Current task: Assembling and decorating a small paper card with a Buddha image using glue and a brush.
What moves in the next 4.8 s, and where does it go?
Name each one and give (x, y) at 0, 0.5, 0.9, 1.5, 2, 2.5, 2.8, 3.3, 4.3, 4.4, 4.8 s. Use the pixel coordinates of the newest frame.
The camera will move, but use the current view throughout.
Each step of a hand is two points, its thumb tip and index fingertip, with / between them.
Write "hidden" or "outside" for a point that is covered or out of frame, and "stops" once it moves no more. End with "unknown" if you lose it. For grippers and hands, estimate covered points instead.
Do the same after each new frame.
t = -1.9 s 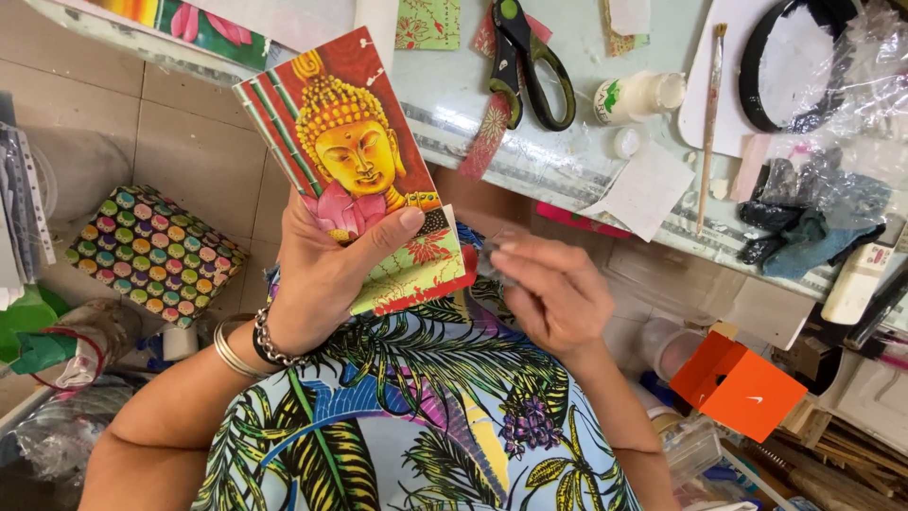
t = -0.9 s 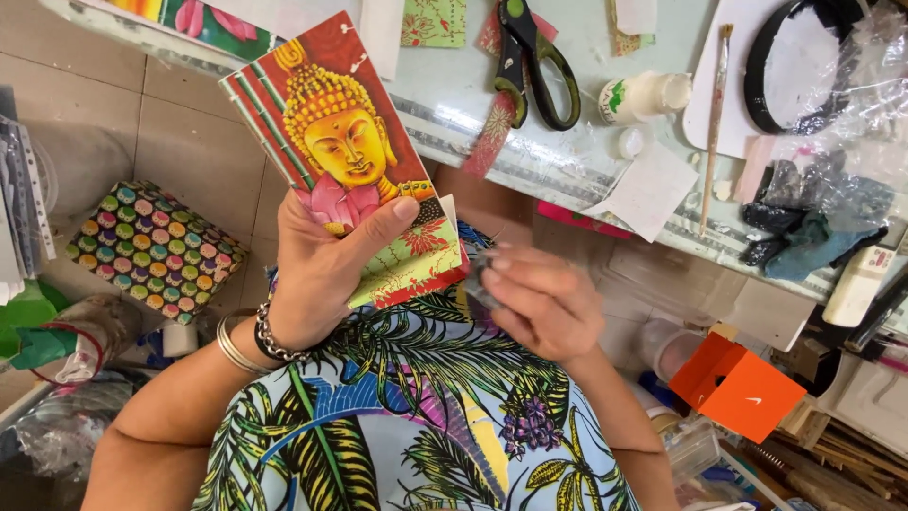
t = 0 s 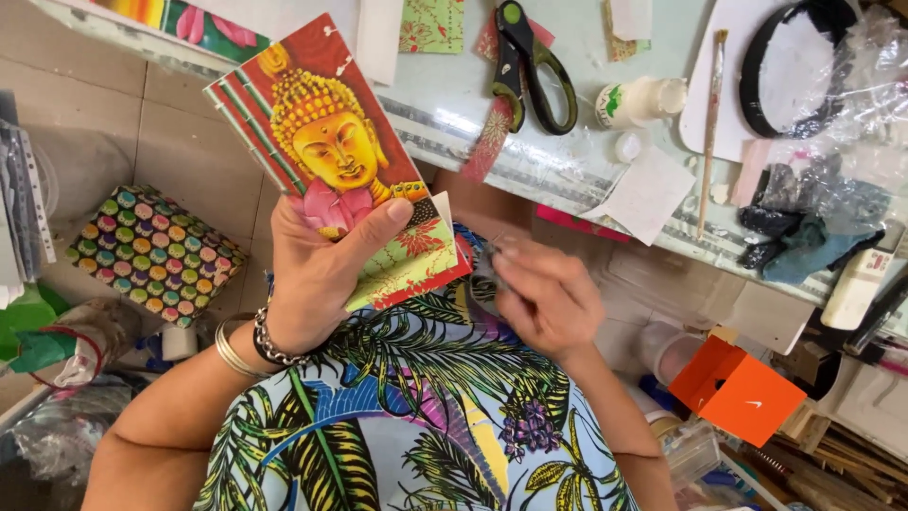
Buddha-decorated card stand: (340, 165) (348, 169) (356, 170) (366, 173) (372, 177) (368, 174) (346, 154) (366, 165) (378, 276) (394, 297) (439, 292)
small dark sandpaper piece: (485, 270) (487, 256) (491, 264) (484, 259) (489, 259) (513, 230) (503, 256) (506, 218) (519, 221) (515, 239) (492, 260)
left hand: (400, 215)/(394, 197) (407, 222)/(403, 196) (414, 222)/(406, 190) (418, 227)/(399, 186) (421, 231)/(398, 184) (417, 227)/(391, 176) (393, 200)/(386, 175) (408, 213)/(405, 215) (376, 281)/(413, 254) (371, 272)/(396, 230) (426, 310)/(423, 284)
right hand: (500, 276)/(501, 262) (500, 265)/(499, 248) (496, 281)/(504, 267) (498, 278)/(497, 260) (498, 275)/(500, 259) (527, 247)/(524, 228) (505, 273)/(514, 262) (508, 225)/(514, 215) (506, 262)/(493, 256) (503, 279)/(493, 276) (485, 296)/(481, 287)

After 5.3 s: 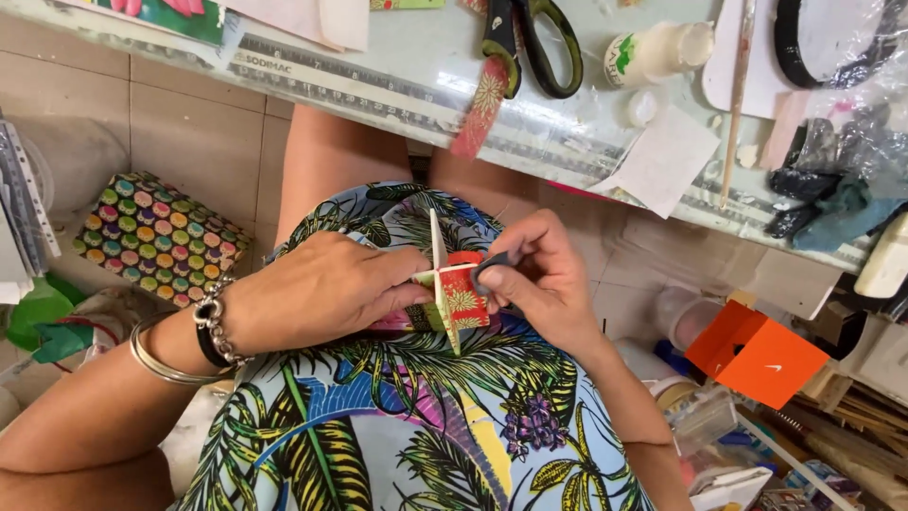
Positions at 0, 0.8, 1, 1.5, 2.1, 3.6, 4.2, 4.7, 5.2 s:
Buddha-decorated card stand: (443, 291) (440, 297) (438, 293) (434, 289) (429, 292) (413, 270) (394, 251) stops
small dark sandpaper piece: (491, 267) (495, 245) (487, 269) (482, 276) (495, 245) (472, 262) (523, 226) (545, 198) (484, 233)
left hand: (420, 293)/(401, 284) (410, 298)/(395, 293) (411, 299)/(394, 292) (401, 294)/(388, 285) (397, 290)/(383, 286) (387, 289)/(370, 273) (388, 235)/(385, 231) (390, 251)/(392, 245) (391, 250)/(388, 246)
right hand: (492, 270)/(499, 245) (485, 274)/(515, 243) (482, 287)/(514, 260) (479, 292)/(510, 267) (485, 259)/(517, 239) (478, 259)/(512, 245) (519, 230)/(543, 197) (527, 214)/(564, 202) (479, 239)/(522, 220)

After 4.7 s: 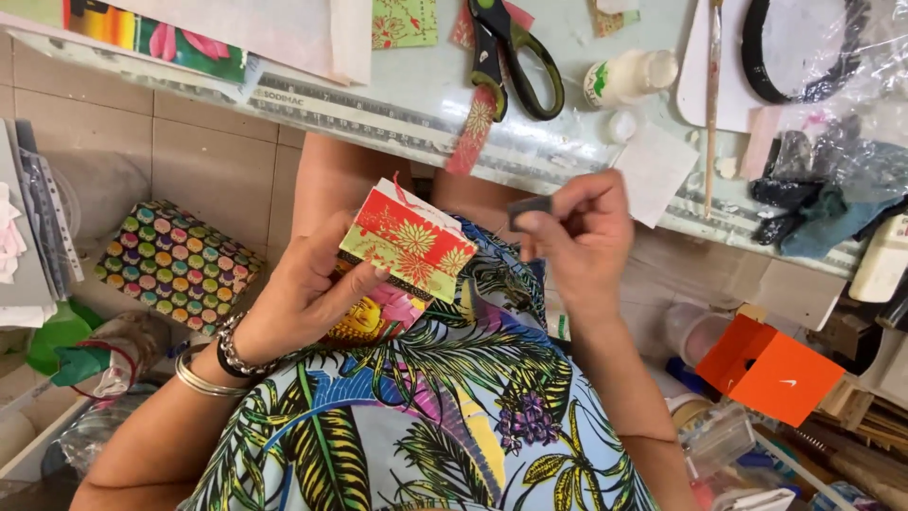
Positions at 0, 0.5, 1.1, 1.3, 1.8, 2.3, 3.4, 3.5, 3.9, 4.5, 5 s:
Buddha-decorated card stand: (394, 265) (395, 264) (393, 277) (393, 271) (392, 273) (382, 235) (384, 246) (387, 247) (383, 255) (378, 263) (388, 264)
small dark sandpaper piece: (529, 212) (474, 245) (495, 271) (476, 261) (475, 269) (507, 262) (471, 271) (451, 281) (464, 268) (507, 230) (453, 254)
left hand: (387, 261)/(389, 257) (388, 261)/(385, 258) (385, 266)/(379, 267) (387, 267)/(381, 266) (378, 273)/(377, 268) (359, 270)/(352, 247) (379, 285)/(350, 268) (386, 290)/(355, 276) (381, 300)/(346, 276) (351, 237)/(362, 200) (366, 240)/(375, 200)
right hand: (513, 226)/(547, 214) (470, 250)/(508, 231) (490, 264)/(504, 256) (464, 272)/(490, 259) (465, 272)/(489, 264) (500, 255)/(496, 241) (482, 285)/(478, 274) (471, 302)/(459, 281) (461, 287)/(458, 270) (503, 223)/(495, 207) (461, 250)/(451, 228)

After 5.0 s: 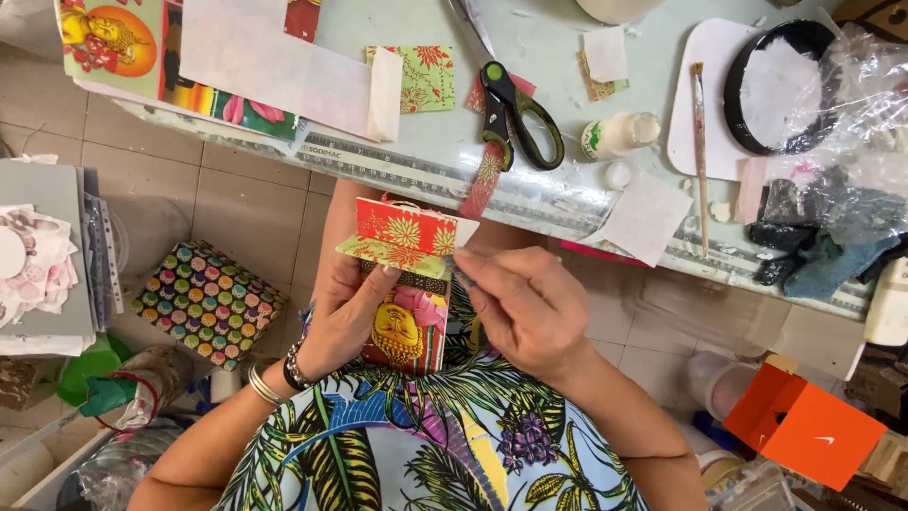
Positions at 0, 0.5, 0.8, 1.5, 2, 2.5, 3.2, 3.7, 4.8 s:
Buddha-decorated card stand: (406, 288) (405, 289) (407, 286) (408, 298) (417, 303) (414, 301) (417, 300) (411, 297) (453, 290)
small dark sandpaper piece: (463, 277) (464, 277) (458, 279) (500, 297) (486, 306) hidden hidden (474, 345) (513, 271)
left hand: (388, 267)/(398, 232) (397, 264)/(414, 244) (385, 265)/(401, 257) (422, 314)/(418, 286) (446, 309)/(427, 324) (445, 307)/(426, 315) (440, 305)/(434, 308) (442, 308)/(433, 310) (446, 329)/(447, 297)
right hand: (469, 273)/(461, 255) (461, 268)/(456, 258) (453, 269)/(449, 259) (487, 293)/(492, 284) (489, 311)/(478, 292) (474, 329)/(453, 316) (478, 328)/(469, 316) (492, 342)/(479, 324) (517, 268)/(538, 267)

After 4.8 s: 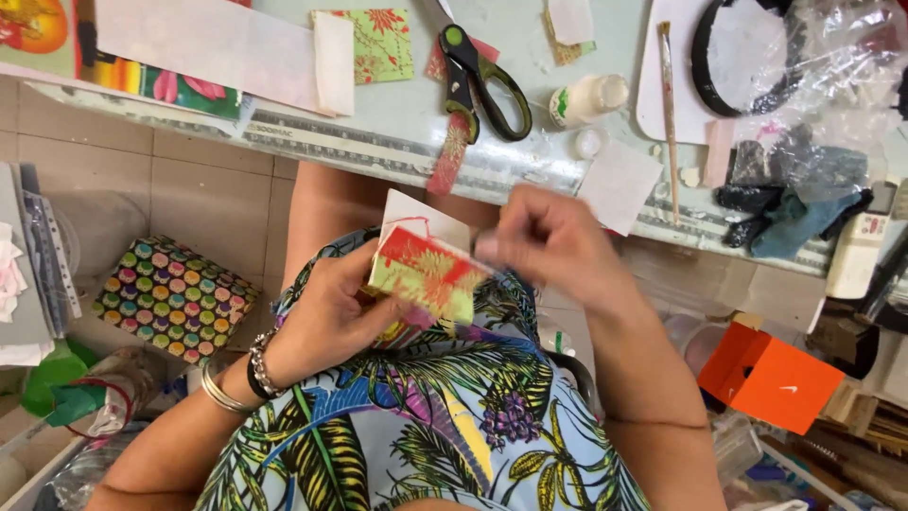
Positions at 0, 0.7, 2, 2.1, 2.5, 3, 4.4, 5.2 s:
Buddha-decorated card stand: (426, 273) (438, 273) (454, 264) (455, 268) (452, 283) (458, 307) stops
small dark sandpaper piece: (487, 250) (463, 246) (506, 277) (487, 264) (477, 280) (506, 251) hidden hidden
left hand: (420, 314)/(420, 281) (432, 317)/(425, 292) (412, 257)/(423, 281) (413, 260)/(426, 284) (423, 293)/(429, 301) (419, 317)/(455, 305) (423, 314)/(433, 304) (421, 317)/(425, 301)
right hand: (491, 246)/(512, 244) (470, 248)/(495, 247) (480, 285)/(496, 283) (469, 283)/(486, 281) (460, 293)/(480, 286) (485, 263)/(483, 251) (469, 284)/(446, 285) (477, 272)/(458, 270)

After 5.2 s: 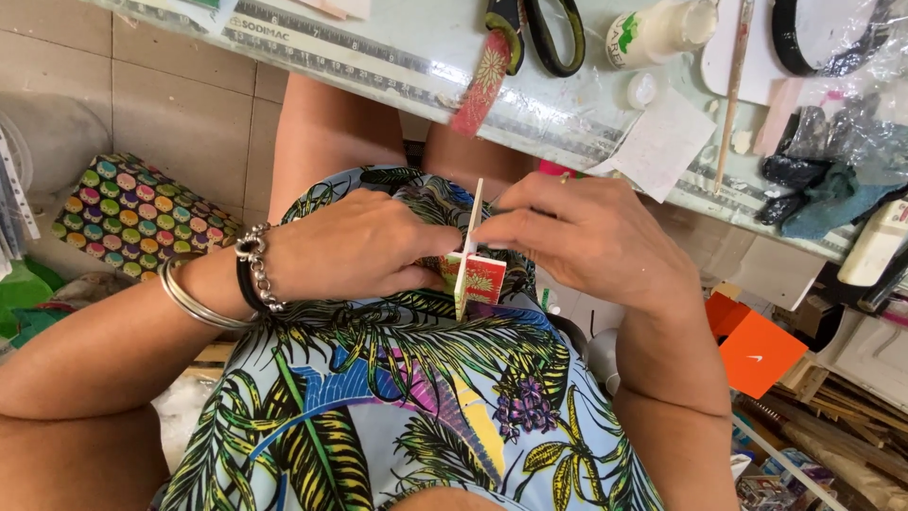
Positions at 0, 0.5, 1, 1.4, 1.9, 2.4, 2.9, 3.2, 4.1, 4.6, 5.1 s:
Buddha-decorated card stand: (467, 273) (468, 276) (468, 271) (465, 268) (464, 269) (462, 271) (464, 269) (463, 263) (415, 227) (390, 185) (452, 217)
small dark sandpaper piece: hidden (477, 240) hidden hidden hidden (481, 256) (517, 255) (547, 220) hidden hidden (515, 247)
left hand: (427, 280)/(433, 262) (428, 284)/(434, 267) (427, 284)/(433, 264) (422, 279)/(438, 257) (426, 285)/(442, 265) (427, 284)/(440, 267) (430, 278)/(433, 266) (433, 277)/(432, 263) (362, 246)/(369, 178) (406, 281)/(417, 228) (400, 273)/(420, 212)
right hand: (503, 236)/(484, 232) (487, 248)/(475, 244) (490, 239)/(482, 232) (513, 237)/(501, 225) (510, 257)/(489, 248) (533, 252)/(501, 257) (560, 234)/(527, 252) (564, 230)/(540, 234) (518, 226)/(506, 214) (502, 236)/(489, 220) (523, 275)/(493, 227)

